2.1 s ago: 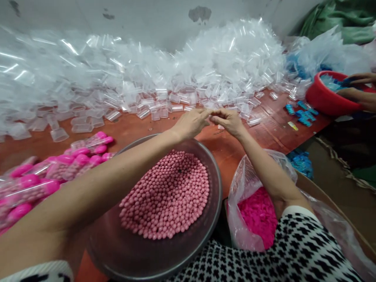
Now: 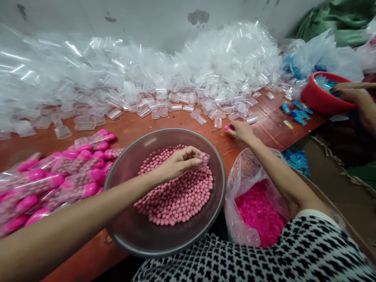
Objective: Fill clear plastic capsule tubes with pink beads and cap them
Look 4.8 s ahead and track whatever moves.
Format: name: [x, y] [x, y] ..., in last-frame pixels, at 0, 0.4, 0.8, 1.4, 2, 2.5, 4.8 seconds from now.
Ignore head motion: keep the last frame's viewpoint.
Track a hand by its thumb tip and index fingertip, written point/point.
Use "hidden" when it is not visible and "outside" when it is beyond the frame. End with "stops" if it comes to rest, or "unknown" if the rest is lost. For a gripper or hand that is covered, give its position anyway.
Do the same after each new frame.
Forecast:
clear plastic capsule tube: [203, 160] [198, 152] [197, 152] [191, 158] [172, 168] [168, 194] hidden
pink plastic cap: [227, 128] [223, 140] [205, 147] [192, 164] [157, 187] [125, 247] hidden
left hand: [203, 161]/[202, 159] [198, 156]/[199, 149] [199, 156]/[201, 150] [197, 158]/[201, 156] [178, 174]/[186, 162] [172, 192]/[177, 182] [205, 263]/[203, 246]
right hand: [227, 129]/[228, 128] [224, 141]/[227, 140] [211, 149]/[214, 139] [201, 161]/[196, 154] [205, 181]/[194, 158] [174, 192]/[161, 191] [252, 211]/[252, 199]

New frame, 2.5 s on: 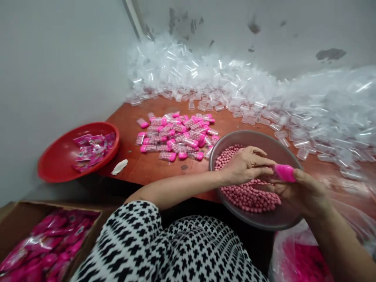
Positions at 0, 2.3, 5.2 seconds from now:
clear plastic bag of pink caps: [308, 255] [308, 255] outside
left hand: [274, 172]/[278, 170] [249, 253]/[247, 241] [314, 262]/[310, 264]
right hand: [291, 171]/[270, 166] [296, 275]/[300, 263] outside

